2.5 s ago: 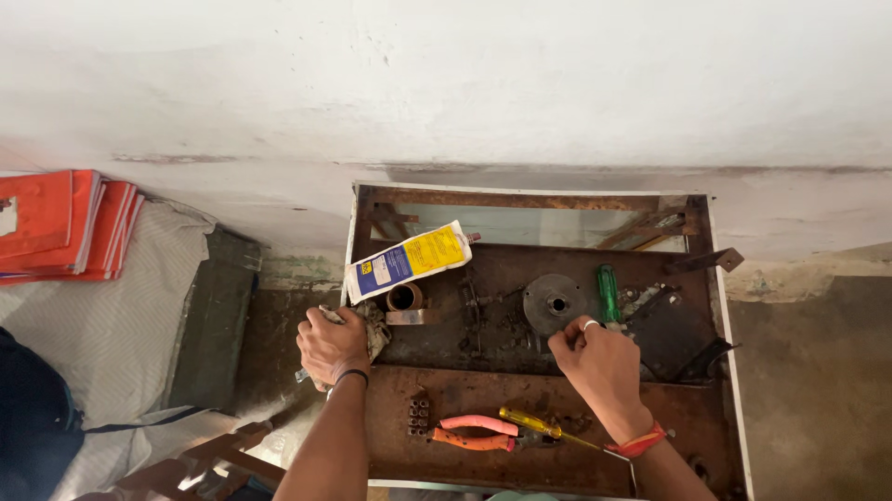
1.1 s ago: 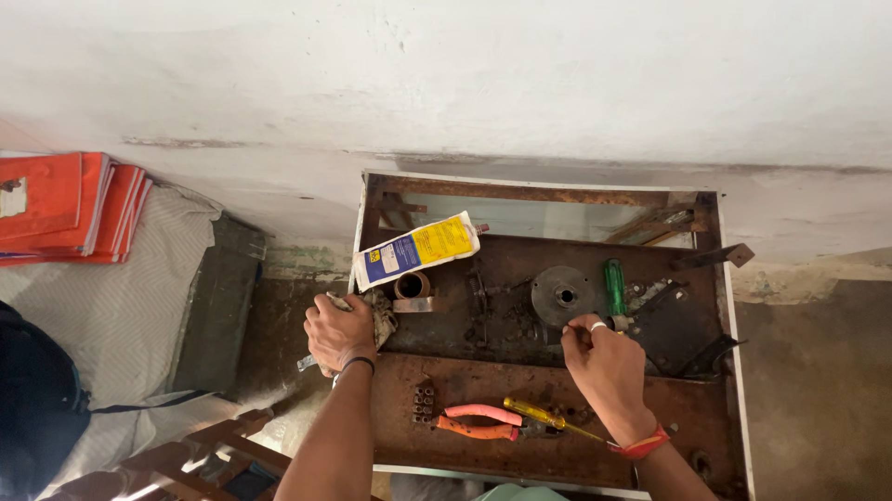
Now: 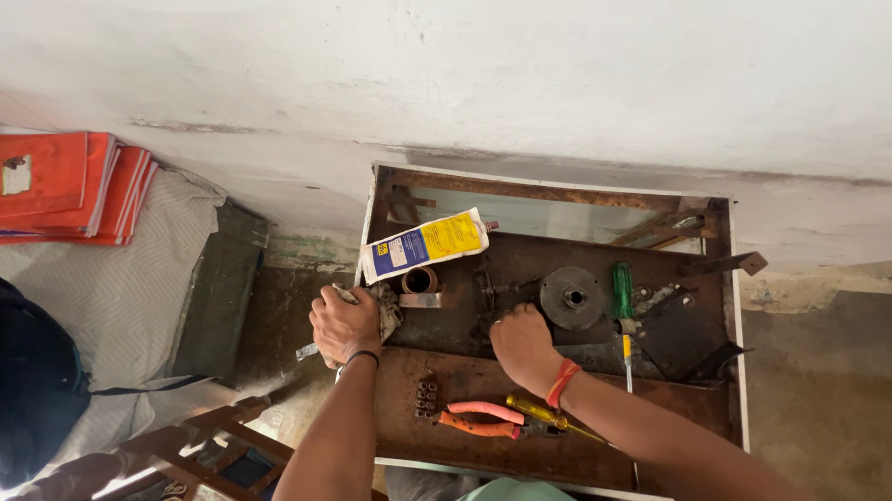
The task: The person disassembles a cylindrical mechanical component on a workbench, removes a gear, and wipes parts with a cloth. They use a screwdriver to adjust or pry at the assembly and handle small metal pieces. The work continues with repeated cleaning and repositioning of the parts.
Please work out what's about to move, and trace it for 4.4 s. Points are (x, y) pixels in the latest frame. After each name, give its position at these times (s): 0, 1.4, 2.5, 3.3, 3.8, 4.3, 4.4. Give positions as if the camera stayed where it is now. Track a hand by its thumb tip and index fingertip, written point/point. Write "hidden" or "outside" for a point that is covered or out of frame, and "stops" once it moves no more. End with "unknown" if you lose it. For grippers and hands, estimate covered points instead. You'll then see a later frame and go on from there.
small dark screw: hidden hidden hidden (589, 287) (545, 277) (535, 279) (535, 281)
left hand: (351, 290)/(337, 299) (352, 288)/(336, 296) (355, 289)/(340, 293) (371, 325)/(357, 307) (534, 287)/(543, 271) stops
right hand: (505, 337)/(508, 339) (519, 331)/(520, 332) (513, 327)/(517, 327) (596, 286)/(596, 279) (550, 274)/(550, 267) (540, 284)/(540, 274) (541, 283)/(542, 275)

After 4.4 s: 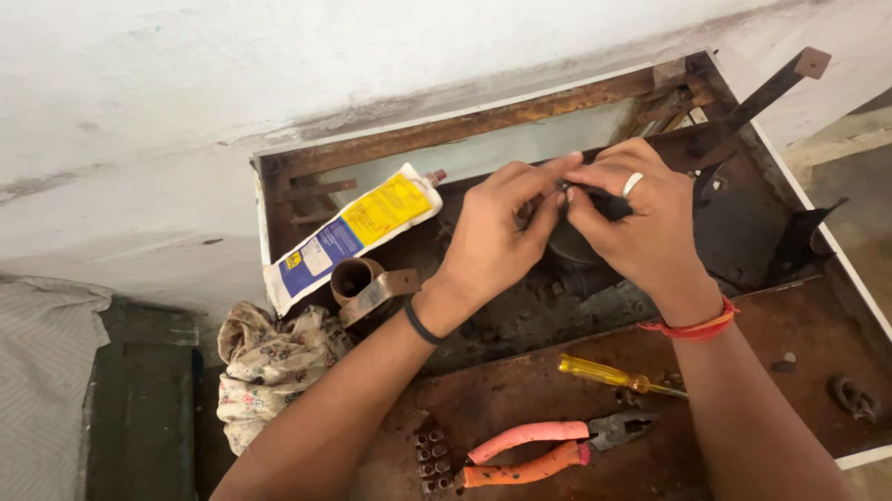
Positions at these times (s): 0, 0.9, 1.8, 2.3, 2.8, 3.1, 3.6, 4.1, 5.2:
small dark screw: (563, 184) (640, 156) (630, 181) stops
left hand: (557, 200)/(572, 154) (556, 206)/(564, 183) (561, 215)/(571, 201) (565, 220)/(568, 205) (564, 223)/(574, 194) (564, 220)/(571, 191) (562, 221)/(572, 192) (560, 223)/(574, 188) (560, 224)/(577, 180)
right hand: (572, 186)/(570, 167) (639, 164)/(643, 145) (639, 182)/(637, 169) (639, 184)/(633, 168) (631, 189)/(640, 175) (623, 185)/(634, 173) (626, 186)/(638, 178) stops

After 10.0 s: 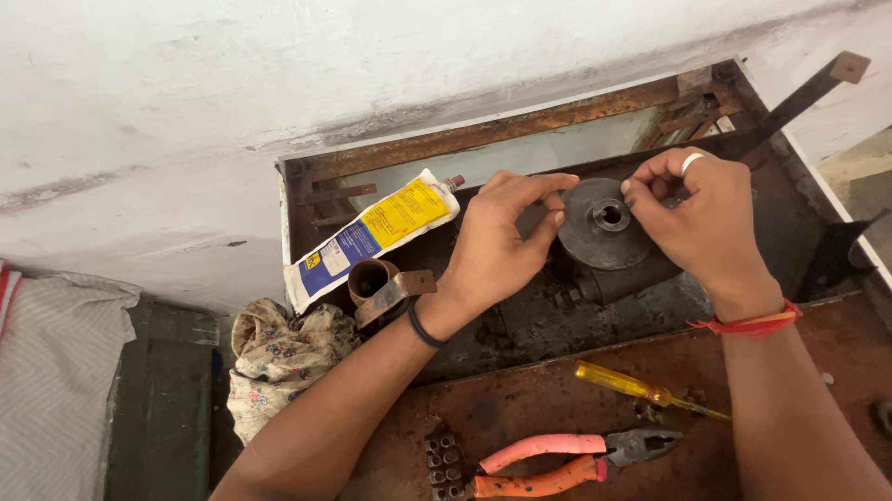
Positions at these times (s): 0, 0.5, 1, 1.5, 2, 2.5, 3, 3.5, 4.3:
yellow screwdriver: (648, 391) (648, 391) (648, 391) (648, 391) (617, 384) (813, 161) (828, 185) (833, 164) (750, 142)
left hand: (558, 217)/(577, 177) (528, 220)/(566, 170) (535, 231)/(569, 172) (541, 231)/(576, 174) (551, 242)/(589, 177) (612, 272)/(641, 238) (590, 276)/(648, 250) (569, 283)/(644, 251) (498, 194)/(509, 183)
right hand: (628, 183)/(636, 178) (659, 168)/(656, 160) (668, 198)/(688, 189) (710, 174)/(716, 160) (613, 400)/(636, 387) (843, 140)/(847, 125) (884, 199)/(883, 140) (829, 152)/(848, 115) (781, 140)/(817, 46)

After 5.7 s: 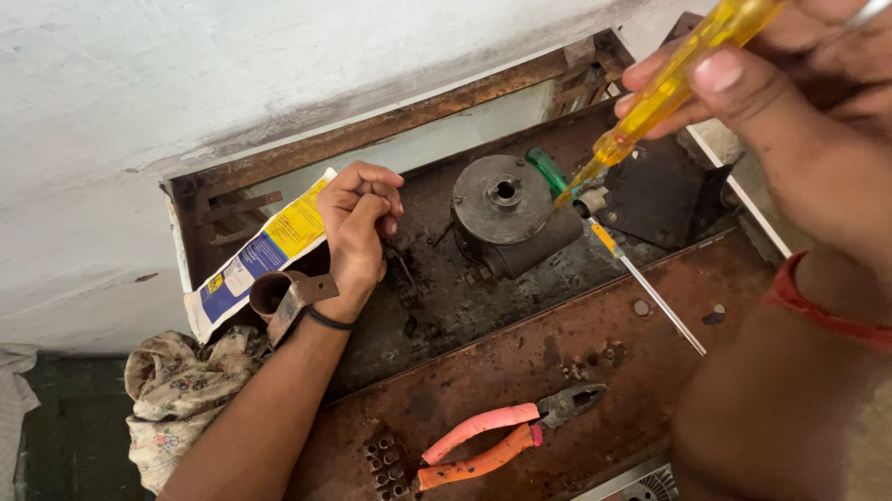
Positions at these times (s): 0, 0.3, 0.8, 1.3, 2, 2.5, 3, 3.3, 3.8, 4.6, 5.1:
yellow screwdriver: (649, 109) (632, 141) (597, 138) (603, 147) (569, 143) (591, 153) (548, 160) (568, 154) (534, 57) (507, 70) (520, 78)
right hand: (709, 47)/(667, 55) (714, 87)/(666, 38) (663, 89)/(641, 57) (635, 58)/(626, 66) (596, 10)/(587, 134) outside/(669, 80) outside/(580, 101) outside/(621, 75) outside outside outside

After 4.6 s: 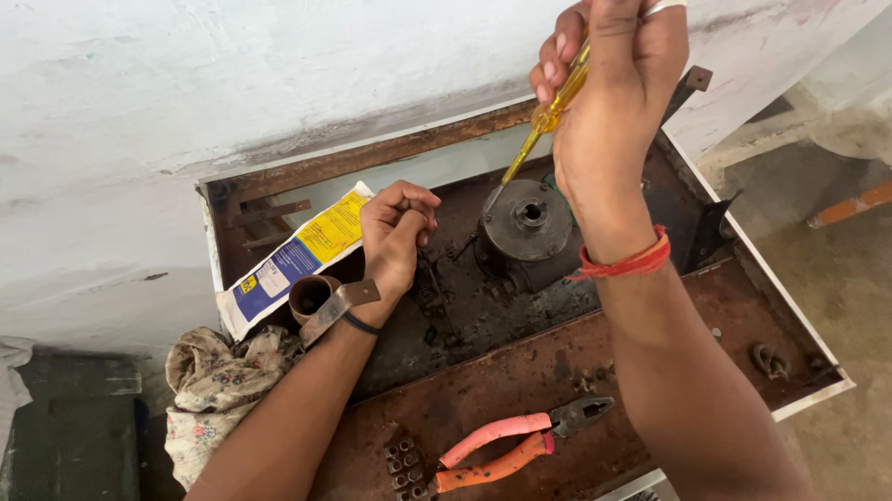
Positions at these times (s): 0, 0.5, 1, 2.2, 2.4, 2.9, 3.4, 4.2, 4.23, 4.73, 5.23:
yellow screwdriver: (557, 103) (565, 110) (548, 105) (522, 117) (528, 122) (515, 148) (523, 139) (621, 106) (621, 106) (607, 105) hidden
right hand: outside/(592, 39) outside/(618, 38) outside/(582, 24) (531, 42)/(522, 59) (557, 44)/(567, 82) (542, 1)/(560, 86) outside/(561, 72) outside/(717, 62) outside/(714, 61) outside/(680, 48) unknown

